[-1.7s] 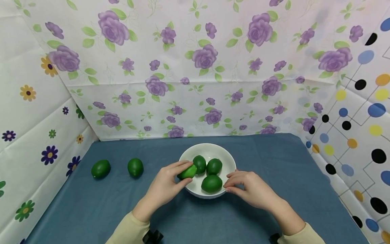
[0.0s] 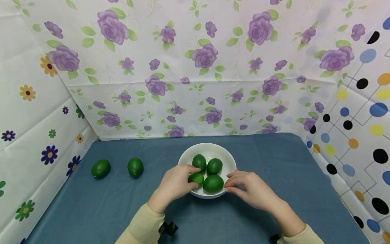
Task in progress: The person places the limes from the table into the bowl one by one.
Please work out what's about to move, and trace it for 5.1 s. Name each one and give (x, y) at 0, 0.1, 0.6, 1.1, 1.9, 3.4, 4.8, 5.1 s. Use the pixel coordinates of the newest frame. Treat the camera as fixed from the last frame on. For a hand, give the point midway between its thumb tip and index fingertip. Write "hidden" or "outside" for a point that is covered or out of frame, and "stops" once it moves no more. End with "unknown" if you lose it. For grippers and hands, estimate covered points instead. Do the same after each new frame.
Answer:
left hand: (197, 176) (197, 176) (197, 176) (197, 177) (198, 174) (174, 171) (146, 158) (144, 158)

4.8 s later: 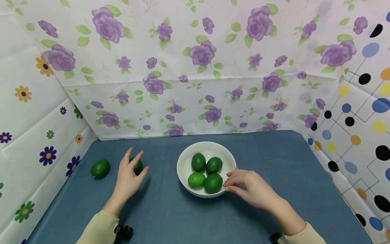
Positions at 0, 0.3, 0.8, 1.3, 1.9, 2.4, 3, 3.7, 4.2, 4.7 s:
dark green lime: (136, 167) (136, 167) (136, 167) (135, 166) (135, 166) (134, 166) (135, 166) (138, 164) (143, 163) (148, 162)

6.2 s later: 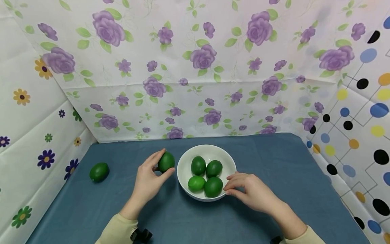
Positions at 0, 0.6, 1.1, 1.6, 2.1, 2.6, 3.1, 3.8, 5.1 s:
dark green lime: (166, 162) (176, 163) (184, 166) (191, 167) (201, 168) stops
left hand: (169, 158) (179, 160) (188, 162) (195, 163) (205, 164) (207, 164) (208, 166) (206, 163) (193, 164)

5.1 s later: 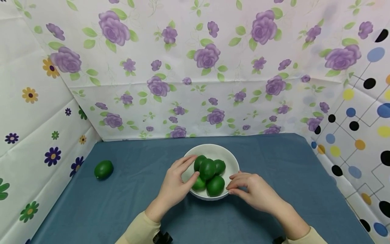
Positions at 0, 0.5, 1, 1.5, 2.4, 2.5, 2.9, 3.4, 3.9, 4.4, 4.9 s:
left hand: (196, 163) (190, 164) (171, 165) (147, 166) (134, 167) (132, 166) (123, 164) (117, 164) (113, 163) (109, 163) (107, 163)

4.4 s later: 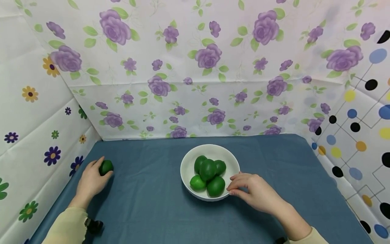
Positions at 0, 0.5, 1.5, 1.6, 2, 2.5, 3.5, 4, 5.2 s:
dark green lime: (105, 168) (105, 168) (105, 169) (105, 169) (106, 169) (111, 167) (136, 161) (149, 160) (176, 164)
left hand: (109, 163) (107, 163) (107, 164) (107, 164) (108, 164) (115, 162) (139, 158) (151, 157) (178, 160)

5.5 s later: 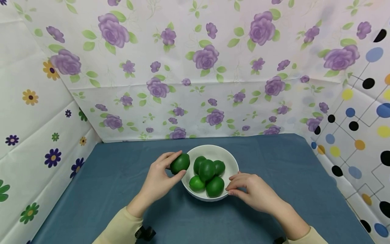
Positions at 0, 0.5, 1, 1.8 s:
dark green lime: (180, 163) (187, 163) (189, 165) (191, 171)
left hand: (183, 160) (189, 160) (191, 162) (191, 163)

